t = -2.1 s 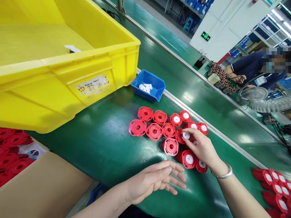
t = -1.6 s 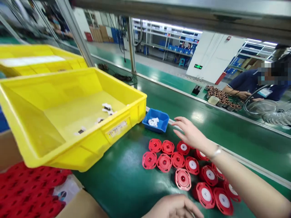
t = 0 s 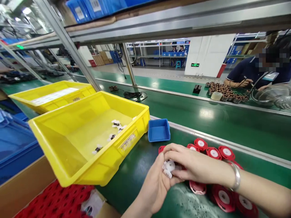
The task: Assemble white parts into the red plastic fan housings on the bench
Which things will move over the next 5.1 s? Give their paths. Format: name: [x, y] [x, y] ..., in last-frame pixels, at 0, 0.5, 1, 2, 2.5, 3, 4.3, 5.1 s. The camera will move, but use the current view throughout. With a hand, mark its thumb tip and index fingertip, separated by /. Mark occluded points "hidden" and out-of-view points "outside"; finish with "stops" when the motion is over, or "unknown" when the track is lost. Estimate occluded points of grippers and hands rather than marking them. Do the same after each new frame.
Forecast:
bunch of white plastic gears: [169, 168] [182, 192] [181, 199] [181, 200] [182, 201] [182, 202] [183, 200] [181, 202]
white plastic gear: hidden [191, 196] [213, 167] [197, 183] [200, 182] [199, 183] hidden hidden
left hand: [161, 152]/[172, 149] [181, 183]/[182, 180] [192, 209]/[189, 193] [185, 200]/[187, 188] [187, 201]/[188, 189] [185, 202]/[188, 190] [188, 204]/[189, 191] [189, 214]/[189, 194]
right hand: [176, 170]/[164, 163] [190, 207]/[189, 192] [210, 170]/[207, 170] [199, 186]/[191, 180] [198, 186]/[191, 180] [202, 191]/[191, 175] [218, 195]/[205, 185] [219, 199]/[207, 191]

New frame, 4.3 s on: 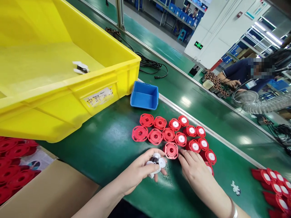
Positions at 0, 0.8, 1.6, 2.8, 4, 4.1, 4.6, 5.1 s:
bunch of white plastic gears: [157, 163] [155, 165] [154, 165] [154, 164] [154, 165] [152, 166] [152, 168] [154, 170]
white plastic gear: hidden hidden [195, 175] hidden [171, 151] stops
white plastic gear: hidden hidden hidden hidden hidden hidden [178, 143] [171, 134]
left hand: [162, 167]/[166, 157] [162, 175]/[165, 160] [163, 174]/[164, 158] [159, 174]/[163, 159] [162, 174]/[163, 160] [164, 174]/[164, 162] [163, 179]/[166, 167] [155, 185]/[168, 164]
right hand: [186, 162]/[177, 154] [186, 164]/[177, 158] [180, 159]/[178, 163] [177, 153]/[169, 149] [174, 165]/[166, 152] [170, 178]/[159, 166] [177, 147]/[174, 143] [170, 135]/[165, 133]

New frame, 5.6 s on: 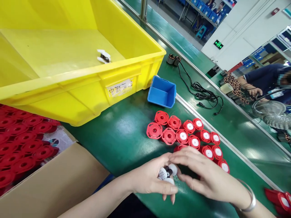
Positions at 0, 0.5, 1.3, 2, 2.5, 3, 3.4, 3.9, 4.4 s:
bunch of white plastic gears: [167, 173] [166, 162] [166, 161] [166, 164] [150, 175] [159, 170] [160, 169] [163, 166] [159, 163]
white plastic gear: hidden [176, 168] [192, 130] [175, 122] stops
white plastic gear: hidden hidden hidden hidden [173, 156] [169, 116] [164, 115] [165, 115] [162, 117]
white plastic gear: hidden hidden hidden hidden hidden hidden [167, 164] [169, 158] [167, 154]
left hand: [181, 191]/[182, 166] [177, 170]/[176, 158] [171, 153]/[171, 159] [173, 166]/[176, 165] [168, 164]/[167, 160] [170, 167]/[176, 159] [171, 153]/[175, 164] [173, 159]/[177, 164] [166, 146]/[167, 175]
right hand: [183, 173]/[172, 160] [179, 174]/[170, 165] [185, 131]/[182, 130] [179, 128]/[174, 116] [174, 166]/[166, 162] [166, 118]/[162, 113] [163, 117]/[158, 113] [162, 117]/[158, 112] [167, 166]/[154, 150]

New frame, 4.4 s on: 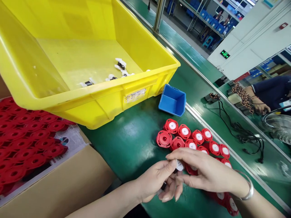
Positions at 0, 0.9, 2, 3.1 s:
white plastic gear: [180, 165] [184, 146] hidden [181, 147]
white plastic gear: hidden [162, 184] [173, 140] hidden
left hand: [180, 158]/[179, 189] [169, 148]/[182, 169] [177, 161]/[184, 170] [172, 166]/[185, 141]
right hand: [180, 179]/[168, 160] [183, 149]/[177, 144] [172, 144]/[166, 137] [220, 153]/[221, 140]

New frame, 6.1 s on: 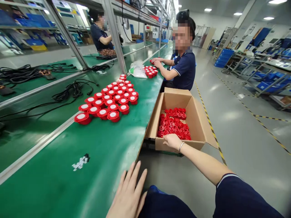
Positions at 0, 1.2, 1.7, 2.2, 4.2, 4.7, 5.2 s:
stack of red plastic covers: hidden hidden hidden hidden hidden [15, 198] [4, 211]
red plastic cover: hidden hidden hidden hidden hidden [52, 188] [64, 179]
left hand: [142, 186]/[147, 169] [162, 142]/[162, 140] [154, 140]/[155, 142] [156, 142]/[159, 145] unknown

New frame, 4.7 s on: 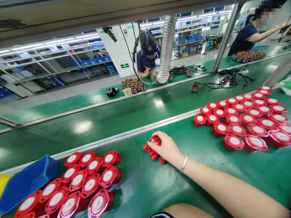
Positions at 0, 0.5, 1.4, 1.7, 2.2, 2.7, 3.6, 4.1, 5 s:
stack of red plastic covers: [154, 147] [148, 146] stops
red plastic cover: [163, 160] [170, 161] [170, 161] [170, 161] [170, 161] [170, 161] [165, 181] [165, 217] [163, 209]
stack of red plastic covers: hidden hidden hidden hidden hidden [212, 154] [165, 139] stops
right hand: [151, 141]/[151, 139] [246, 137]/[237, 133] [237, 201]/[238, 196] [238, 191]/[241, 190] unknown

